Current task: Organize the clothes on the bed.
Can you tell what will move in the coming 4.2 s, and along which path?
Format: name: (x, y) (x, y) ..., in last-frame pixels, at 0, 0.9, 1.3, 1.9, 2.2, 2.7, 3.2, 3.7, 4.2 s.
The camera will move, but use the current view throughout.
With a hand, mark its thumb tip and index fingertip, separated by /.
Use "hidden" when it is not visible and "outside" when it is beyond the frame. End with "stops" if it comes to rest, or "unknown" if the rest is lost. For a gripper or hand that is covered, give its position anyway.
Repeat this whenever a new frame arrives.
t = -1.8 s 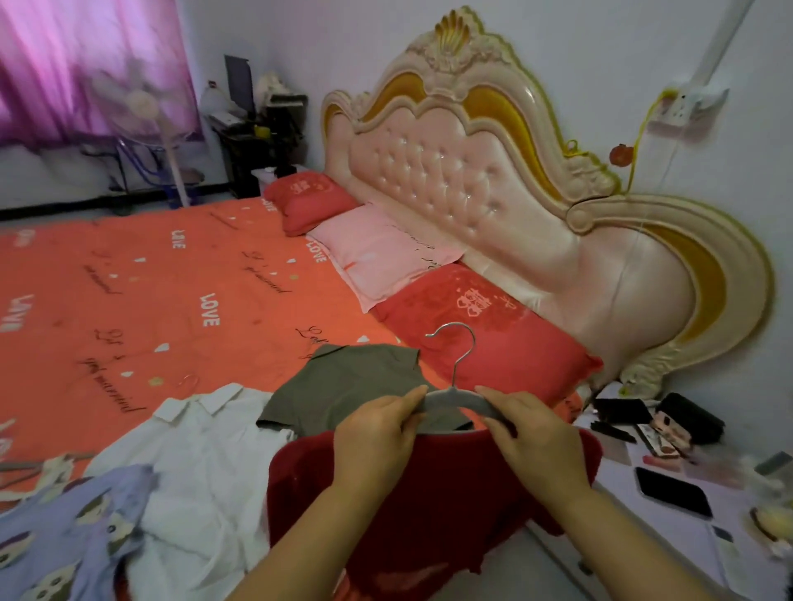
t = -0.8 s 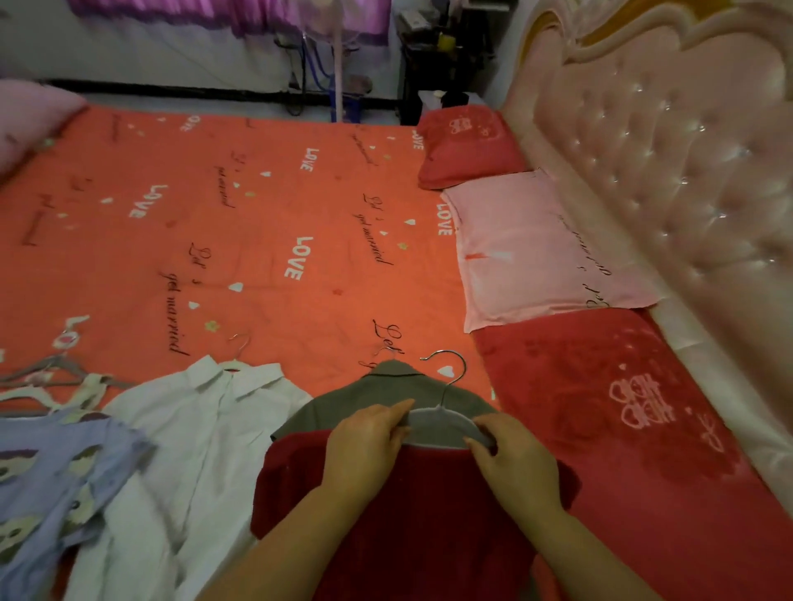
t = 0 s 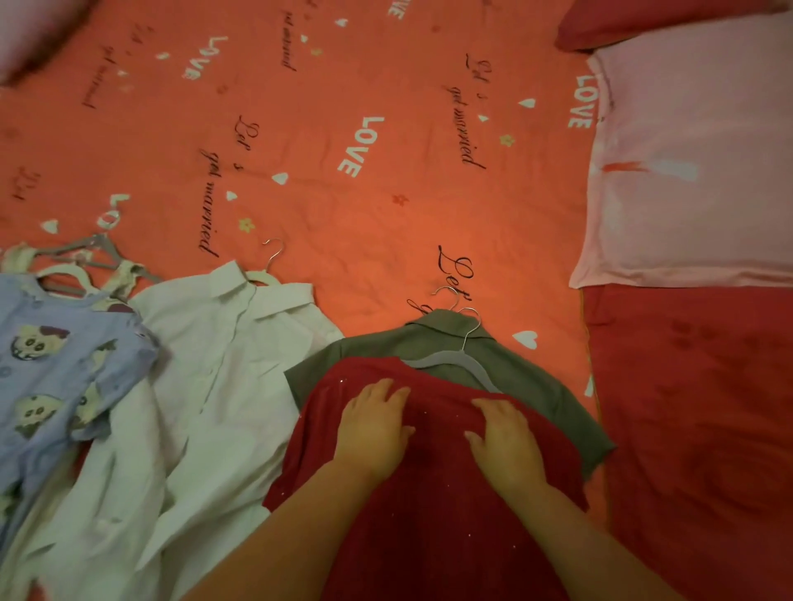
dark red top on hanger: (431, 489) (385, 524) stops
left hand: (412, 417)/(409, 372) outside unknown
right hand: (466, 429)/(473, 394) outside outside outside outside outside outside outside outside

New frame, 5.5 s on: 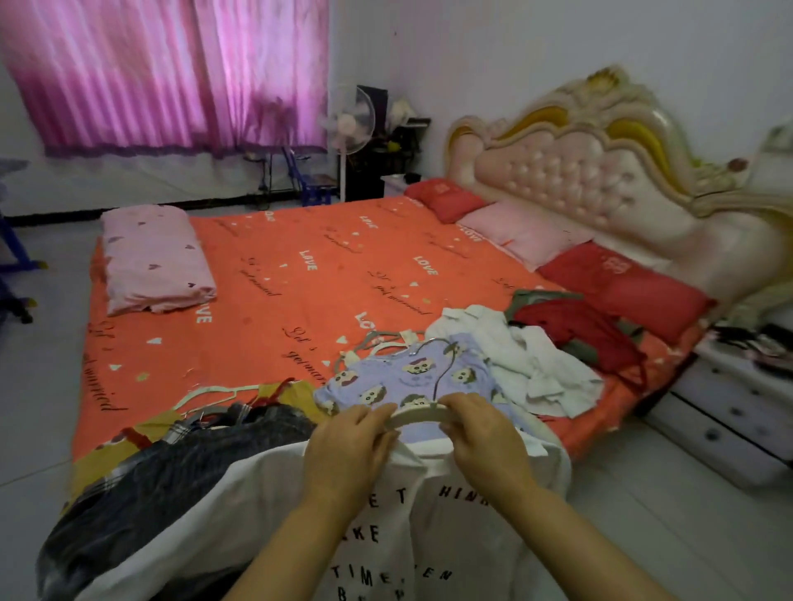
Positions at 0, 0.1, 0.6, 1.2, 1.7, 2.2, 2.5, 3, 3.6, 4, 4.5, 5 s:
white lettered shirt on hanger: (415, 539) (459, 542) (700, 533) (674, 391) (603, 311) (533, 309) (513, 326) (521, 341) stops
left hand: (394, 437)/(393, 409) (438, 437)/(442, 403) (683, 422)/(687, 392) (655, 312)/(647, 296) (575, 256)/(570, 246) (504, 275)/(497, 269) (482, 295)/(469, 287) (489, 316)/(474, 311) (501, 311)/(482, 307) (504, 388)/(474, 382) (414, 489)/(373, 490) (271, 480)/(231, 474)
right hand: (443, 420)/(436, 410) (489, 424)/(480, 412) (741, 422)/(728, 403) (687, 312)/(685, 297) (596, 260)/(595, 248) (520, 276)/(515, 272) (493, 292)/(487, 287) (503, 314)/(495, 310) (517, 307)/(503, 299) (518, 369)/(495, 354) (426, 443)/(399, 427) (302, 448)/(282, 433)

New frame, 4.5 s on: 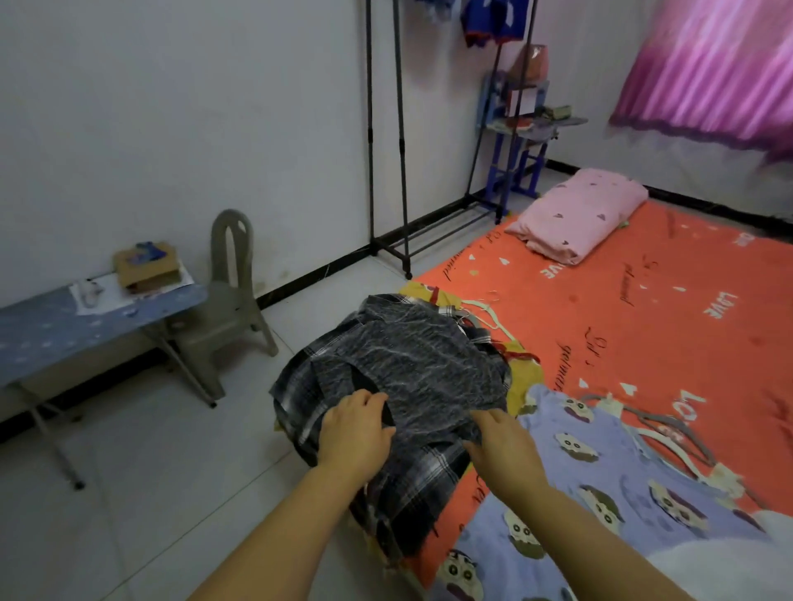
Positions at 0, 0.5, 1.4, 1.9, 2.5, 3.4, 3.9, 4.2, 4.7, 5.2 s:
dark gray knit top on hanger: (415, 372) (415, 372) (415, 372) (414, 387) (413, 353) (408, 432) outside outside hidden hidden
left hand: (397, 417)/(386, 382) (383, 326)/(381, 306) (406, 287)/(412, 278) (419, 319)/(424, 312) (430, 288)/(436, 277) (456, 353)/(485, 340) outside unknown
right hand: (461, 435)/(466, 404) (420, 343)/(429, 328) (438, 309)/(452, 306) (463, 328)/(466, 329) (449, 304)/(450, 309) (495, 371)/(499, 376) unknown

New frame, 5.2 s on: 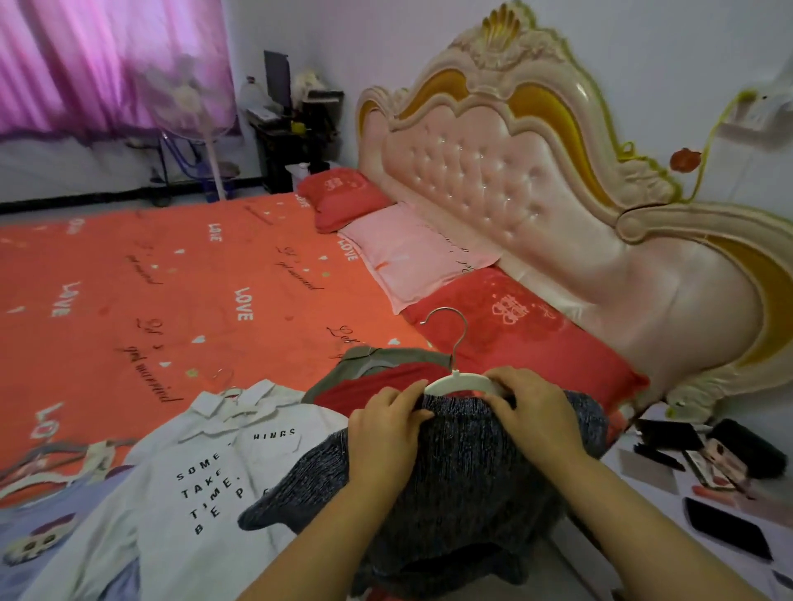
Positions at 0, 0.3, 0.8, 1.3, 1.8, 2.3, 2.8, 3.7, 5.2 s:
dark gray knit top on hanger: (452, 489) (447, 408) (416, 365) (393, 392) (313, 442) stops
left hand: (427, 408)/(424, 378) (421, 359)/(419, 334) (387, 340)/(384, 320) (363, 358)/(350, 347) (352, 353)/(339, 345) (262, 402)/(236, 395) outside unknown
right hand: (482, 395)/(482, 378) (462, 347)/(461, 334) (413, 321)/(411, 316) (386, 352)/(384, 343) (387, 349)/(382, 341) (312, 380)/(300, 366) outside unknown

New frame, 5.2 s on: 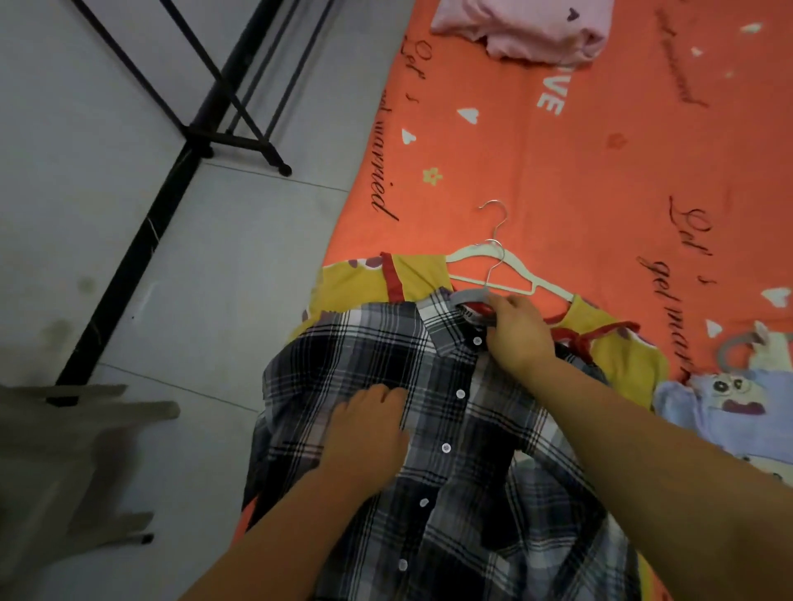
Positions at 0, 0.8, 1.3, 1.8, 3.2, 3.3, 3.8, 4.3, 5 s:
black plaid shirt on hanger: (446, 459) (440, 492) outside outside hidden outside outside outside outside
left hand: (411, 415)/(406, 374) (457, 400)/(447, 329) outside unknown
right hand: (495, 328)/(492, 295) (504, 400)/(508, 387) unknown

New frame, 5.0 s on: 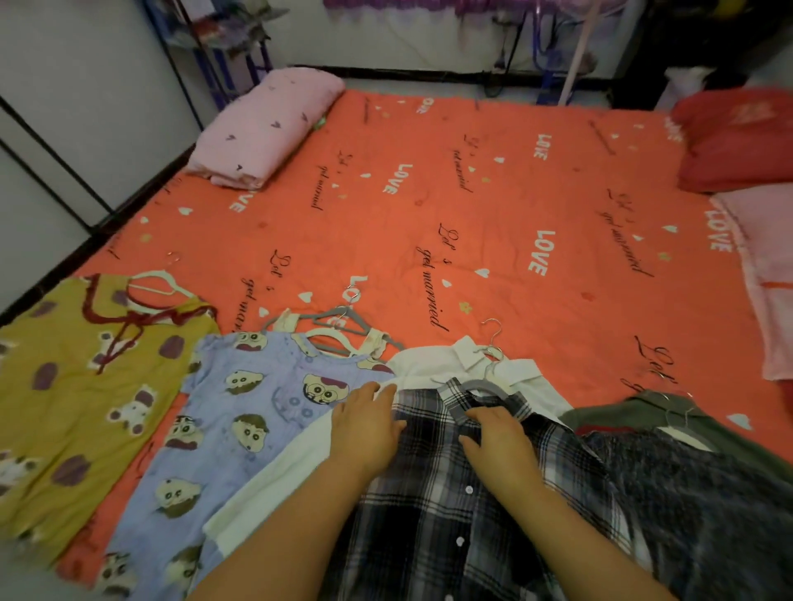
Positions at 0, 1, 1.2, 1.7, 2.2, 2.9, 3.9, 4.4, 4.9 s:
lavender cartoon top and cream garment on hangers: (242, 434) (242, 434) (242, 434) (242, 434) (298, 402) (306, 394) (68, 370) outside outside
left hand: (404, 411)/(393, 374) (110, 441)/(128, 397) (130, 411)/(144, 371) (239, 354)/(249, 330) (290, 339)/(290, 312) (309, 322)/(309, 299) (66, 290)/(30, 226) outside unknown
right hand: (457, 429)/(466, 402) (175, 460)/(202, 428) (194, 423)/(219, 395) (299, 358)/(310, 346) (345, 335)/(346, 332) (350, 328)/(360, 310) (102, 281)/(80, 226) outside outside

